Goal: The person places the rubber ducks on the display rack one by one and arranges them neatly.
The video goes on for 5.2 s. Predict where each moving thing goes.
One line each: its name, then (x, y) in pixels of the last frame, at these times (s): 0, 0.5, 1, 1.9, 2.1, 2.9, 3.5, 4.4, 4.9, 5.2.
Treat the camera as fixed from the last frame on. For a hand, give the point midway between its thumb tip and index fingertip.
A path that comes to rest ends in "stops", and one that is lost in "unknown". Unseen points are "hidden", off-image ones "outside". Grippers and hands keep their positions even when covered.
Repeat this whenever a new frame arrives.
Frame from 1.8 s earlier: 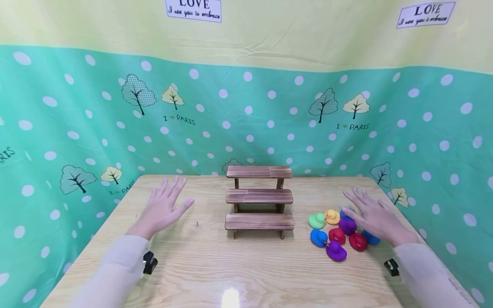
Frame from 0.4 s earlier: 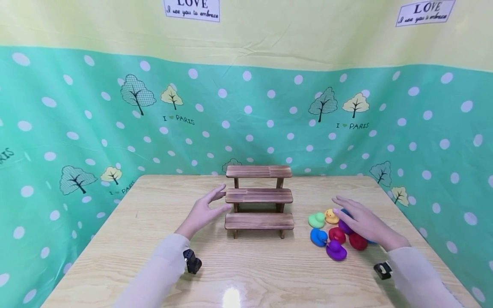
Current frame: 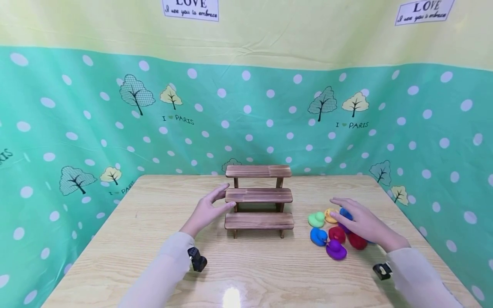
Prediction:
blue rubber duck: (318, 237) (318, 237) (318, 237) (318, 236) (318, 236) (318, 234) (316, 223) (297, 198) (275, 184) (260, 178)
right hand: (330, 209) (325, 219) (318, 229) (312, 238) (312, 238) (313, 236) (312, 225) (292, 200) (270, 186) (254, 179)

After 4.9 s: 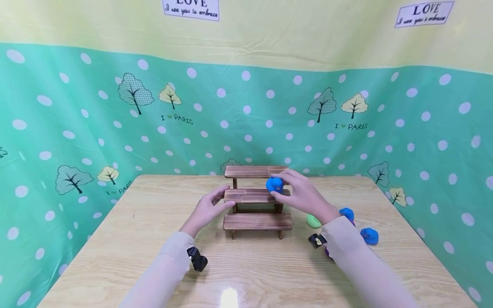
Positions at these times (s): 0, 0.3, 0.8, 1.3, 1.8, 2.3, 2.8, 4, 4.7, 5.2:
blue rubber duck: (274, 185) (260, 179) (244, 171) (239, 167) stops
right hand: (269, 187) (254, 180) (237, 171) (232, 167) (233, 167) (233, 166) (242, 166) (293, 190) (324, 207) (328, 215)

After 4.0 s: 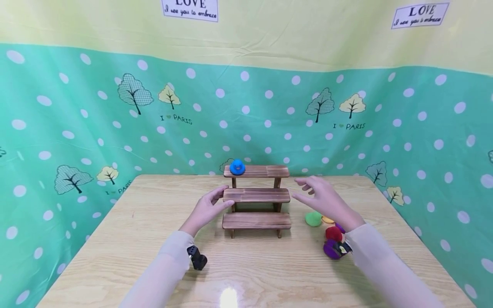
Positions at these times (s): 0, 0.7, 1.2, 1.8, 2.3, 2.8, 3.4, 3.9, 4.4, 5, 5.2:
yellow rubber duck: (327, 219) (327, 219) (327, 219) (329, 215) (329, 214) (329, 213) (330, 210) (327, 204) (320, 197) (307, 186) (302, 183)
right hand: (291, 189) (322, 206) (327, 213) (325, 217) (324, 217) (325, 216) (326, 212) (323, 205) (315, 198) (303, 188) (297, 185)

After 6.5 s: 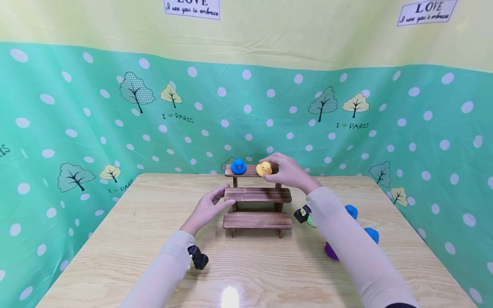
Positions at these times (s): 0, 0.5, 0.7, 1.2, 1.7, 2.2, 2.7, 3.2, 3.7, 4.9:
right hand: (259, 170) (256, 167) (256, 166) (255, 166) (261, 166) (269, 170) (285, 178) (302, 189) (322, 203) (335, 237)

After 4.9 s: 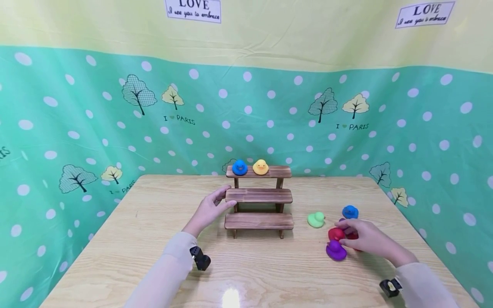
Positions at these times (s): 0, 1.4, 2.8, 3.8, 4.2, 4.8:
red rubber duck: (337, 234) (336, 233) (336, 223) (318, 199) (306, 189) (292, 174)
right hand: (336, 237) (333, 236) (333, 225) (315, 202) (303, 192) (288, 178)

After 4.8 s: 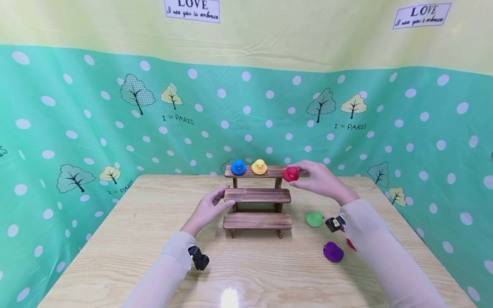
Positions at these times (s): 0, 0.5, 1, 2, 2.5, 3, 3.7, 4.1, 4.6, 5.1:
red rubber duck: (290, 174) (284, 170) (281, 168) stops
right hand: (287, 178) (281, 172) (278, 170) (277, 168) (282, 169) (290, 172) (302, 185) (306, 200) (309, 220) (310, 224)

